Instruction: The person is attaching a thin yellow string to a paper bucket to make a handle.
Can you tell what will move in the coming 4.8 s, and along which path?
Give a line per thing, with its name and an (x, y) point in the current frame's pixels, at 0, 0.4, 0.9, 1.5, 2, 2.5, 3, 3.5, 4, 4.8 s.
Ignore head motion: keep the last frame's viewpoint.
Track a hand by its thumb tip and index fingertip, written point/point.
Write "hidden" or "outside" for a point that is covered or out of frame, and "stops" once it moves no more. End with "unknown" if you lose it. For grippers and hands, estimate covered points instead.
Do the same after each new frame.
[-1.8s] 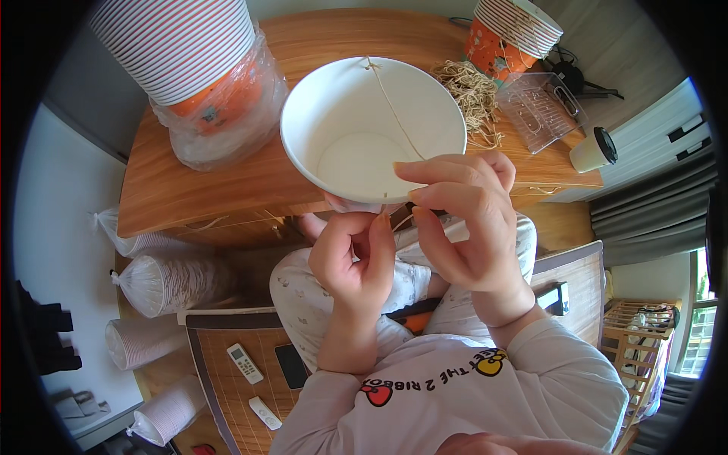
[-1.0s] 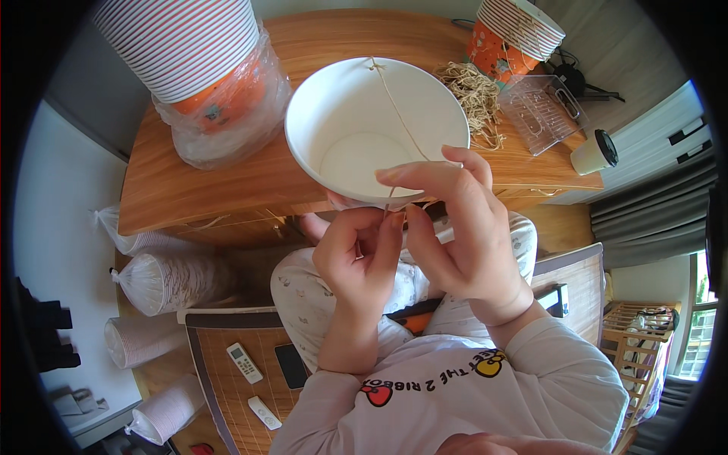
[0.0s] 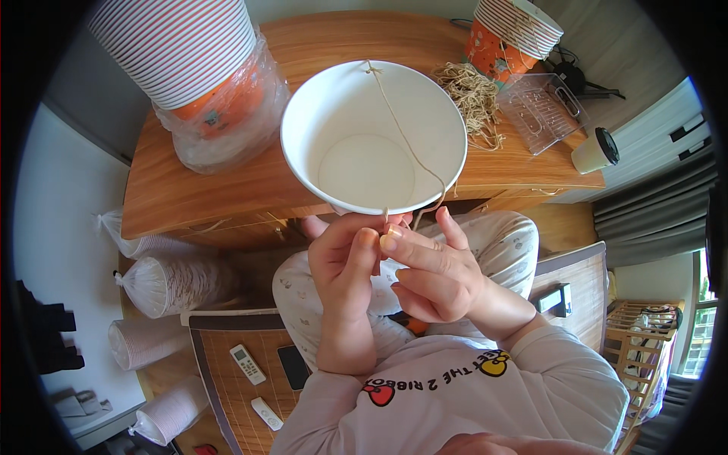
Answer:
left hand: (358, 229)/(385, 216) (376, 223)/(383, 212) (384, 223)/(383, 210) (392, 222)/(384, 213) (386, 227)/(380, 210) (389, 228)/(381, 210) (395, 230)/(393, 204) (387, 225)/(385, 206) (387, 224)/(380, 208) (379, 218)/(371, 216)
right hand: (400, 277)/(396, 271) (404, 272)/(397, 264) (404, 247)/(416, 228) (403, 253)/(416, 240) (412, 233)/(425, 222) (419, 222)/(436, 226) (421, 225)/(432, 226) (414, 225)/(427, 222) (408, 221)/(434, 215) (392, 224)/(405, 210)

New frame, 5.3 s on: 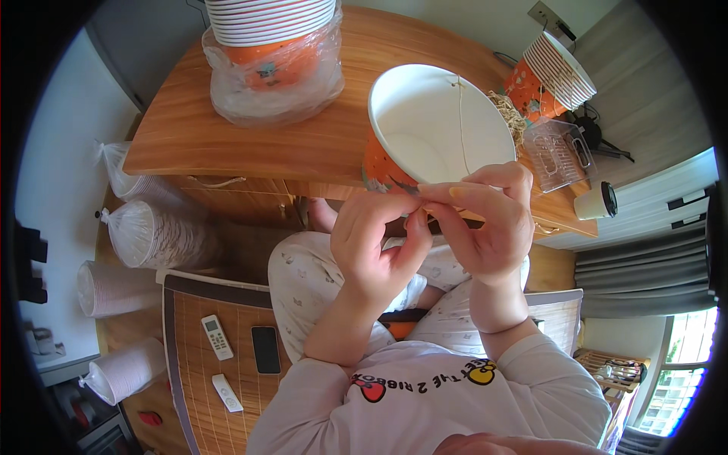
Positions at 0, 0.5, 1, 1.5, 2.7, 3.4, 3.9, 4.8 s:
right hand: (430, 209)/(438, 192) (427, 213)/(450, 197) (429, 209)/(446, 191) (433, 204)/(452, 202) (429, 207)/(436, 199) (434, 200)/(470, 209) (430, 205)/(454, 212) (432, 209)/(464, 214)

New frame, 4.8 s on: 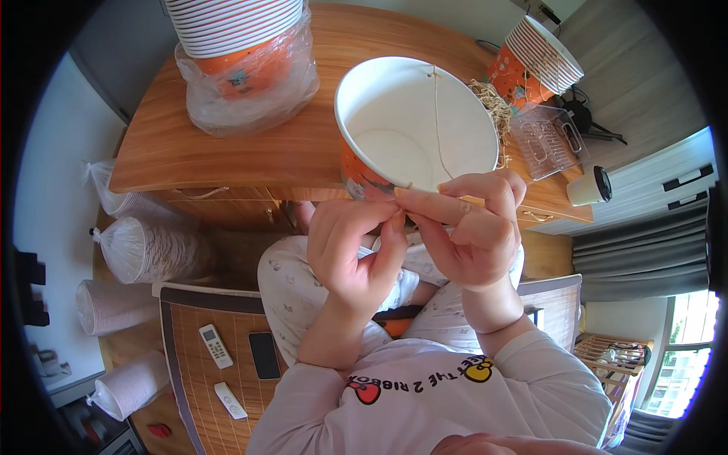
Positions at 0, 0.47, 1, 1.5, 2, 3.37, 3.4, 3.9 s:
thin yellow string: (441, 160) (440, 162) (440, 162) (441, 165) (461, 159) (464, 157) (464, 157) (456, 161)
left hand: (393, 214)/(388, 210) (396, 215)/(392, 214) (400, 217)/(392, 213) (406, 217)/(401, 212) (401, 207)/(398, 199) (409, 211)/(405, 202) (409, 211)/(406, 203) (416, 212)/(411, 206)
right hand: (410, 210)/(442, 214) (432, 196)/(465, 224) (415, 214)/(462, 219) (430, 214)/(479, 231) (429, 218)/(475, 219) (419, 218)/(454, 217) (418, 219)/(453, 219) (418, 226)/(452, 225)

